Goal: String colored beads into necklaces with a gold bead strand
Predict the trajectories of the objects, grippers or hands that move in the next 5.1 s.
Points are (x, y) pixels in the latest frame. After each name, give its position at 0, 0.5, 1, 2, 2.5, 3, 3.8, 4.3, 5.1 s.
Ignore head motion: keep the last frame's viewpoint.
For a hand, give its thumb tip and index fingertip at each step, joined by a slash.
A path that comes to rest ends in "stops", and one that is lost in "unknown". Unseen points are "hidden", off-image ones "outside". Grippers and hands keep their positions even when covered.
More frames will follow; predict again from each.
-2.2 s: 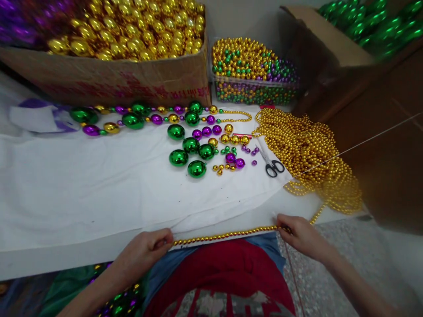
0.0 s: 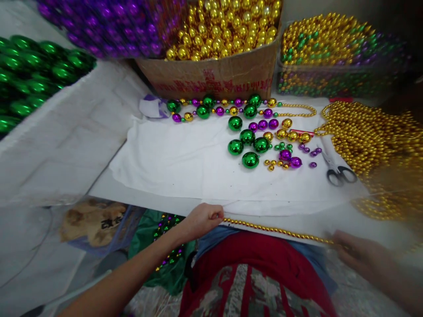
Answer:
small gold bead strand: (276, 230) (276, 231) (267, 225) (277, 230) (272, 199) (268, 187) (268, 189) (269, 190) (272, 190)
left hand: (220, 220)/(219, 225) (220, 220)/(220, 225) (222, 216)/(219, 222) (220, 220)/(220, 225) (214, 193)/(217, 196) (216, 182)/(220, 185) (222, 185)/(226, 176) (235, 185)/(236, 180) (230, 182)/(232, 181)

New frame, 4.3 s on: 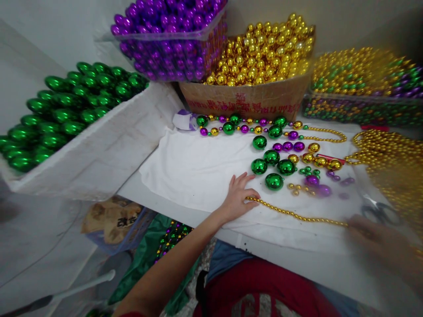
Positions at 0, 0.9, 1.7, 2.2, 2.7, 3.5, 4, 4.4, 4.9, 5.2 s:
small gold bead strand: (293, 215) (298, 216) (297, 215) (296, 215) (300, 214) (296, 213) (297, 213) (298, 213) (299, 214) (278, 206)
left hand: (257, 205)/(259, 200) (252, 201)/(255, 200) (247, 196)/(258, 199) (276, 210)/(276, 203) (265, 203)/(267, 203) (296, 216)/(297, 209) (300, 215)/(298, 214) (286, 209)/(288, 210) (293, 212)/(296, 208) (320, 221)/(320, 216)

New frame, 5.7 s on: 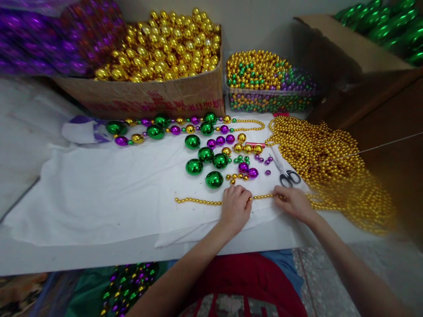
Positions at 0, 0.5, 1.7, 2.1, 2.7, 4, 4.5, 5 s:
small gold bead strand: (221, 203) (220, 204) (218, 195) (244, 198) (254, 201) (266, 205) (258, 196) (270, 195)
left hand: (251, 200)/(252, 200) (251, 200)/(252, 200) (214, 221)/(215, 231) (224, 215)/(224, 228) (207, 199)/(212, 207) (224, 206)/(225, 212) (212, 187)/(216, 193) (205, 170)/(218, 187)

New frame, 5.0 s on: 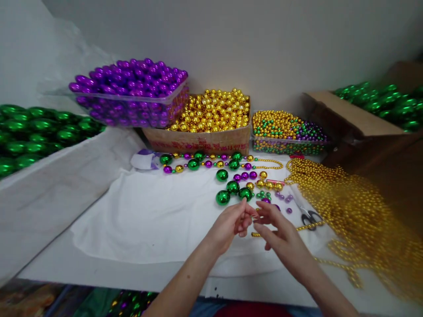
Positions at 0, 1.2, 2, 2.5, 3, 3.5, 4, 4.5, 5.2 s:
small gold bead strand: (301, 228) (301, 229) (297, 230) (267, 245) (277, 242) (284, 234) (284, 237) (298, 242) (306, 246)
black-handled scissors: (307, 216) (307, 216) (307, 216) (307, 216) (307, 216) (302, 209) (302, 208) (352, 180) (307, 272)
left hand: (247, 201)/(254, 217) (250, 218)/(251, 223) (253, 226)/(252, 235) (263, 229)/(261, 232) (264, 234)/(259, 238) (268, 231)/(265, 233) (267, 233)/(263, 235) (266, 231)/(261, 238) (278, 248)/(274, 250)
right hand: (259, 225)/(257, 206) (261, 221)/(256, 221) (256, 231)/(254, 234) (268, 223)/(263, 220) (276, 217)/(270, 209) (310, 210)/(304, 207) (310, 213)/(304, 211) (346, 196)/(340, 184) (311, 306)/(297, 269)

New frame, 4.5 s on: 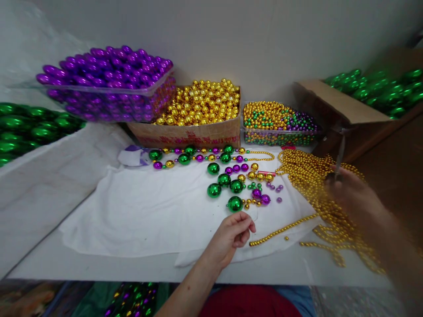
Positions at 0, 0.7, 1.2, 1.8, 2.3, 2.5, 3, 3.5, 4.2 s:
small gold bead strand: (283, 229) (290, 232) (291, 234) (293, 233) (281, 235) (275, 241) (294, 229) (293, 223) (289, 192)
black-handled scissors: (337, 167) (291, 255) (295, 260) (298, 194) (295, 197) stops
left hand: (253, 220)/(249, 227) (264, 236)/(261, 238) (270, 244)/(266, 245) (272, 246)/(266, 250) (268, 237)/(263, 241) (268, 234)/(264, 241) (271, 231)/(268, 237) (268, 217)/(264, 222) (263, 170)/(260, 171)
right hand: (331, 183)/(327, 173) (293, 286)/(283, 254) (294, 285)/(286, 256) (296, 199)/(296, 198) (285, 209)/(275, 201) (277, 228)/(272, 235) (332, 285)/(322, 280) (275, 261)/(269, 258) (291, 224)/(288, 229)

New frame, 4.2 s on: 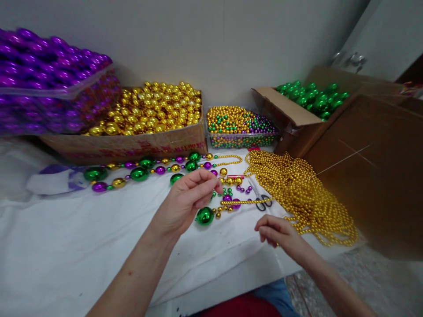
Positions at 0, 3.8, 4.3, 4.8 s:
small gold bead strand: (248, 202) hidden hidden (232, 262)

